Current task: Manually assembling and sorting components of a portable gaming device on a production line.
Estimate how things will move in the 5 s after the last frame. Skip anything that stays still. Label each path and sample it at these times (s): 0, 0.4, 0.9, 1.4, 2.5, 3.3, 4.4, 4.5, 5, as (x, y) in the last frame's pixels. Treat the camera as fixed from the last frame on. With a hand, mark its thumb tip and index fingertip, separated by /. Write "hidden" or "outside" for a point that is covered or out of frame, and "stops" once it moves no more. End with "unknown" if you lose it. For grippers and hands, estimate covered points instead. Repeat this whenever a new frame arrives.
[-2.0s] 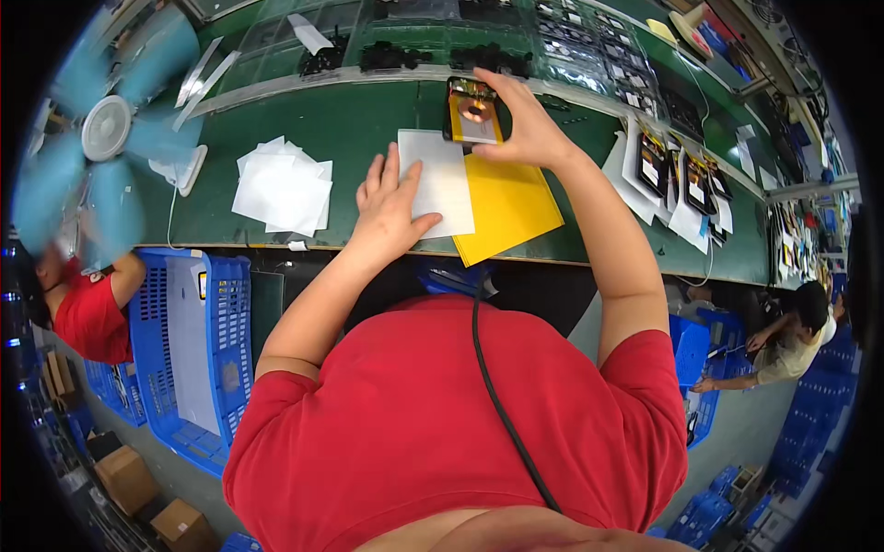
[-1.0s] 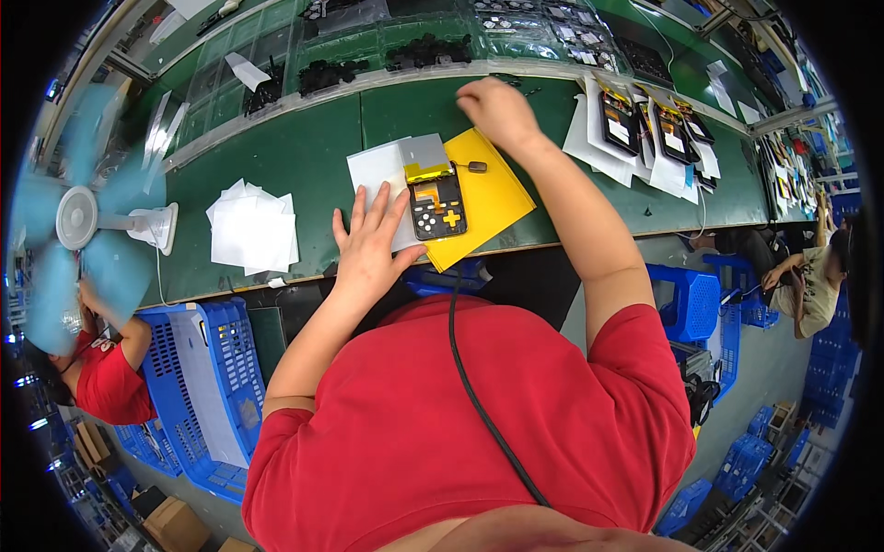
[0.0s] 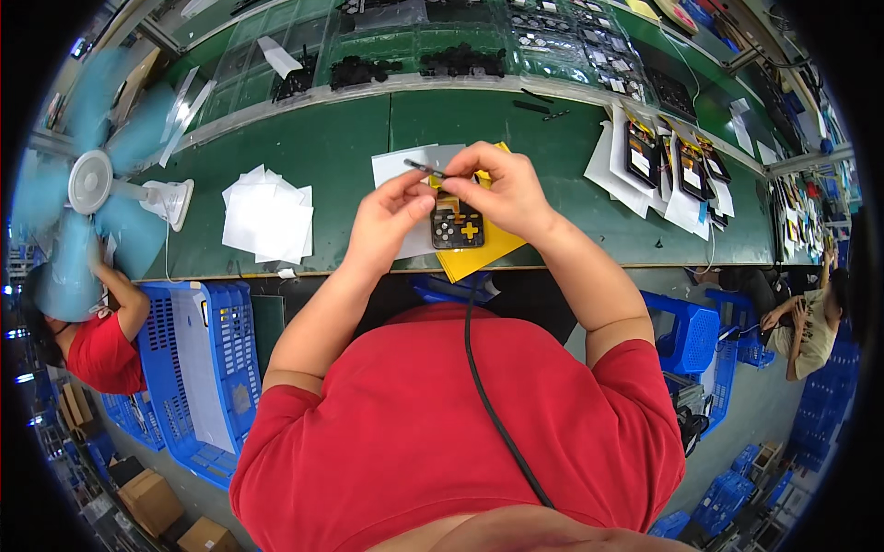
thin black button strip: (425, 168) (428, 185) (450, 203) (456, 228) (451, 220) (461, 214) hidden hidden hidden
left hand: (427, 200)/(429, 174) (395, 173)/(420, 174) (433, 202)/(448, 207) (454, 239)/(454, 231) (422, 221)/(422, 220) (446, 255)/(452, 201) (450, 252)/(449, 193) stops
right hand: (448, 187)/(450, 173) (444, 202)/(443, 179) (466, 200)/(464, 189) (457, 247)/(458, 219) (458, 248)/(458, 237) (483, 233)/(486, 224) (466, 219)/(469, 201) (482, 147)/(482, 140) (488, 57)/(492, 53)

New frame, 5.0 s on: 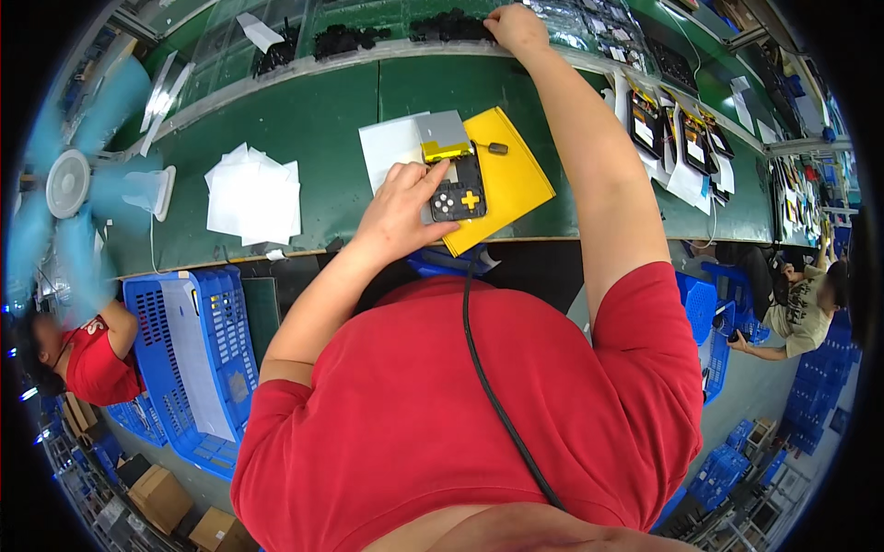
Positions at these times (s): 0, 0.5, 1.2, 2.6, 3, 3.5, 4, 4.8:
small black rubber button pad: hidden hidden hidden hidden (422, 43) (450, 153) (438, 207) (433, 203)
right hand: (480, 24)/(484, 21) (475, 114)/(473, 107) (472, 192)/(476, 191) (393, 33)/(392, 27) (438, 40)/(432, 43) (466, 147)/(460, 143) (460, 210)/(450, 203) (463, 222)/(442, 203)

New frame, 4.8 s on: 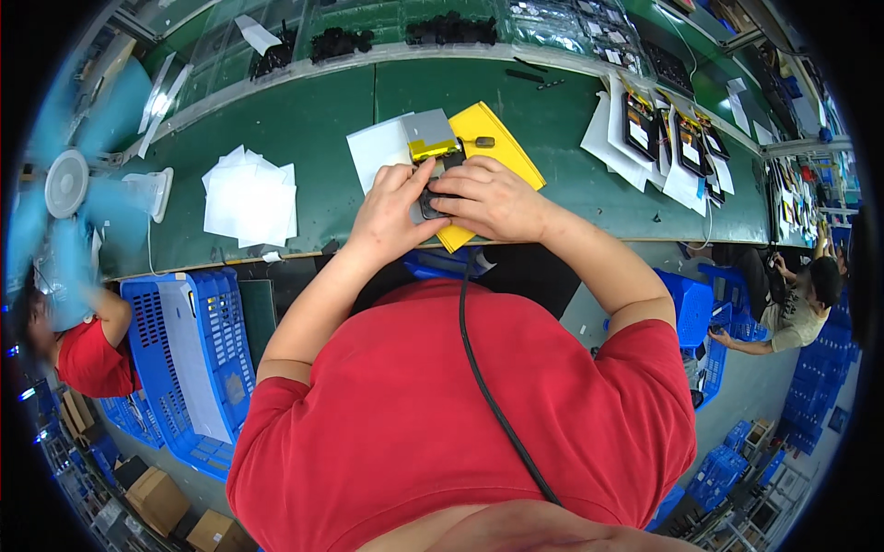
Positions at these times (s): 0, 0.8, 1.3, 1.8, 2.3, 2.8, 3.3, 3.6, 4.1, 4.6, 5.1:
black game console shell with screen: (439, 172) (429, 178) (426, 170) (420, 165) (420, 165) (420, 165) (420, 165) (420, 165) (422, 171) (426, 183) (423, 185)
small black rubber button pad: (431, 204) (410, 198) (410, 198) (410, 198) hidden hidden hidden hidden hidden hidden hidden
circuit board with white pads and red wire: hidden hidden (542, 4) (435, 110) (424, 210) (420, 193) (408, 190) (409, 196) (370, 179) (387, 169) (388, 168)
left hand: (437, 221)/(434, 163) (409, 228)/(424, 197) (411, 226)/(408, 194) (407, 164)/(400, 131) (416, 217)/(421, 205) (400, 211)/(406, 189) (399, 195)/(408, 185) (401, 191)/(412, 182) (364, 177)/(367, 170) (385, 169)/(384, 174) (387, 169)/(385, 175)
right hand: (461, 224)/(440, 205) (526, 17)/(545, 17) (536, 2)/outside (464, 103)/(467, 92) (434, 222)/(444, 195) (438, 204)/(446, 199) (428, 204)/(421, 190) (432, 202)/(425, 190) (439, 165)/(426, 155) (418, 161)/(417, 156) (414, 165)/(413, 160)

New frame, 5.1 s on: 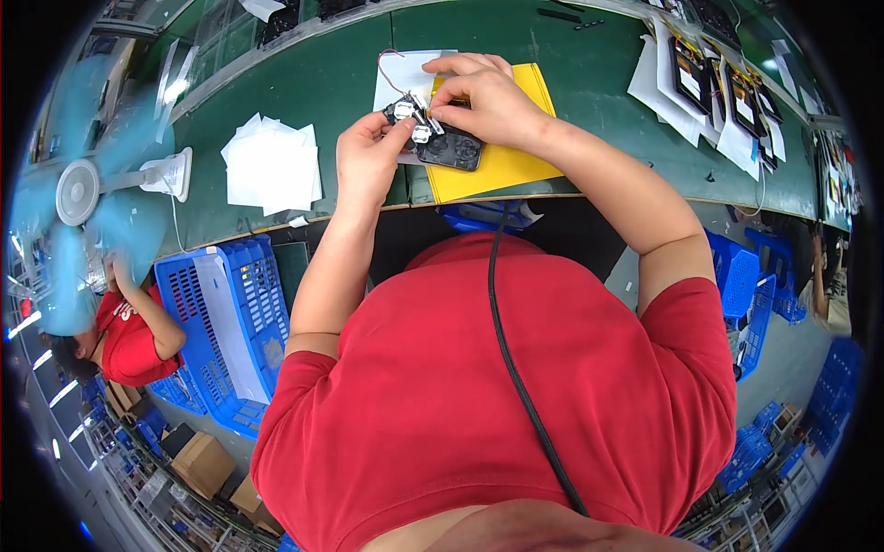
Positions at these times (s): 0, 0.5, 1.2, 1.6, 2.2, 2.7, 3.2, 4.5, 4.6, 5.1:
black game console shell with screen: (453, 135) (453, 139) (449, 142) (450, 138) (453, 138) (457, 128) (456, 136) (467, 126) stops
circuit board with white pads and red wire: (413, 120) (416, 120) (415, 120) (416, 117) (412, 112) (420, 119) (444, 119) (473, 146) stops
left hand: (413, 121)/(411, 127) (415, 122)/(414, 127) (416, 121)/(419, 119) (414, 119)/(419, 114) (424, 113)/(424, 110) (414, 112)/(422, 111) (456, 145)/(440, 108) (442, 182)/(439, 137) (444, 182)/(442, 138) (451, 181)/(457, 146)
right hand: (442, 114)/(441, 109) (439, 114)/(449, 112) (436, 114)/(444, 112) (438, 109)/(443, 98) (436, 116)/(442, 105) (451, 129)/(453, 103) (460, 109)/(449, 90) (503, 164)/(493, 126) (506, 165)/(496, 127) (502, 172)/(490, 129)

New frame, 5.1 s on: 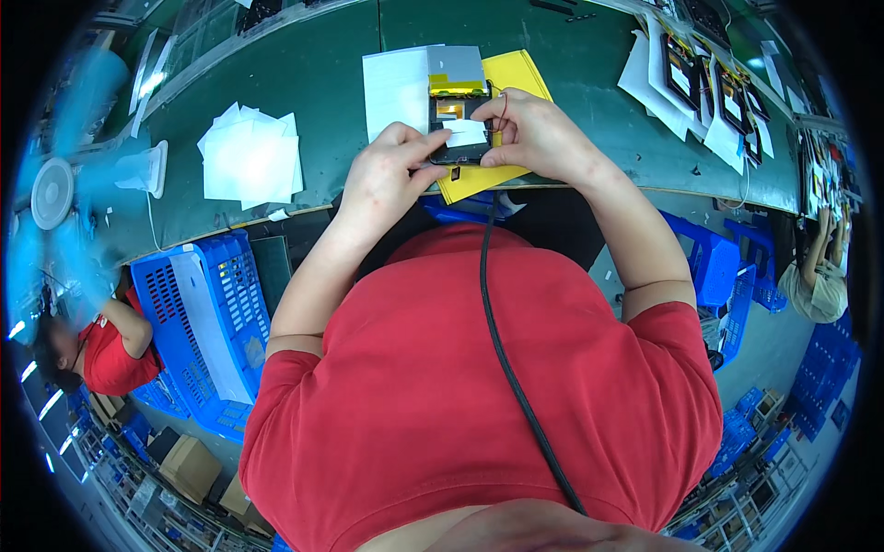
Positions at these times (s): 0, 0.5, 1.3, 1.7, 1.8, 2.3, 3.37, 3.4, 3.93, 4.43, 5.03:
left hand: (436, 171)/(443, 136) (442, 171)/(445, 152) (441, 168)/(437, 162) (441, 169)/(433, 166) (440, 169)/(431, 166) (440, 171)/(430, 166) (443, 170)/(438, 165) (444, 171)/(439, 165) (445, 172)/(449, 149) stops
right hand: (489, 162)/(477, 119) (483, 154)/(480, 118) (485, 137)/(486, 122) (482, 135)/(485, 127) (483, 134)/(487, 127) (480, 129)/(479, 121) (482, 133)/(487, 115) (483, 133)/(491, 115) (466, 189)/(475, 171) (486, 162)/(487, 157) (490, 177)/(486, 164)

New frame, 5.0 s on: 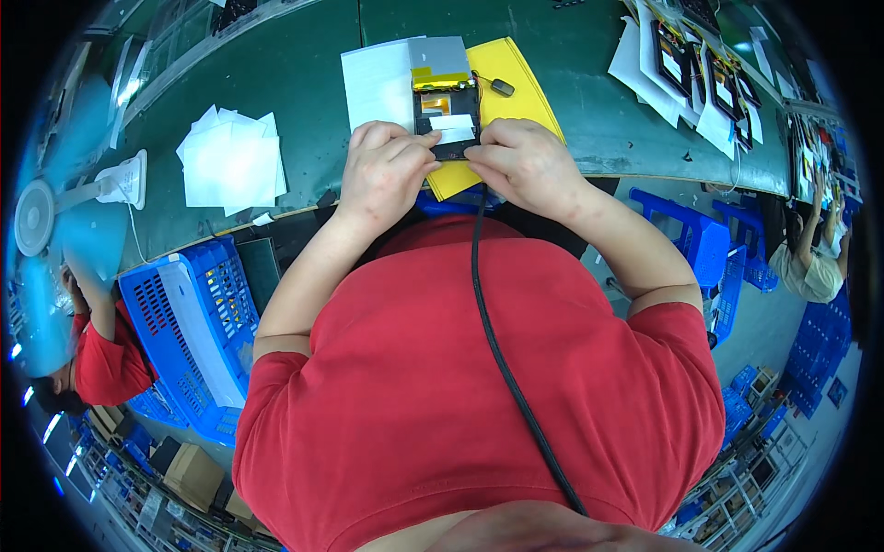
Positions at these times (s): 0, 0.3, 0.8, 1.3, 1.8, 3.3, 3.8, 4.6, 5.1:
black game console shell with screen: (446, 112) (446, 111) (443, 110) (445, 113) (445, 100) (380, 69) (490, 75) (726, 80) (730, 83)
white protective sheet: (378, 90) (378, 90) (378, 90) (378, 90) (378, 90) (430, 121) (548, 149) (708, 96) (715, 95)
yellow padded mat: (497, 112) (497, 112) (497, 112) (497, 112) (497, 112) (497, 112) (497, 112) (461, 103) (452, 105)
circuit board with white pads and red wire: (452, 134) (452, 134) (447, 134) (454, 136) (452, 118) (395, 90) (499, 102) (726, 91) (731, 97)
left hand: (432, 165)/(436, 145) (431, 165)/(437, 146) (434, 168)/(432, 156) (438, 168)/(433, 158) (432, 144)/(414, 139) (379, 129)/(370, 140) (474, 144)/(470, 136) (435, 170)/(429, 119) (361, 149)/(342, 113)
right hand: (480, 169)/(476, 156) (478, 171)/(476, 156) (478, 162)/(478, 158) (478, 107)/(496, 98) (492, 139)/(491, 136) (436, 95)/(433, 79) (509, 99)/(523, 39) (730, 92)/(737, 77) (740, 104)/(751, 92)

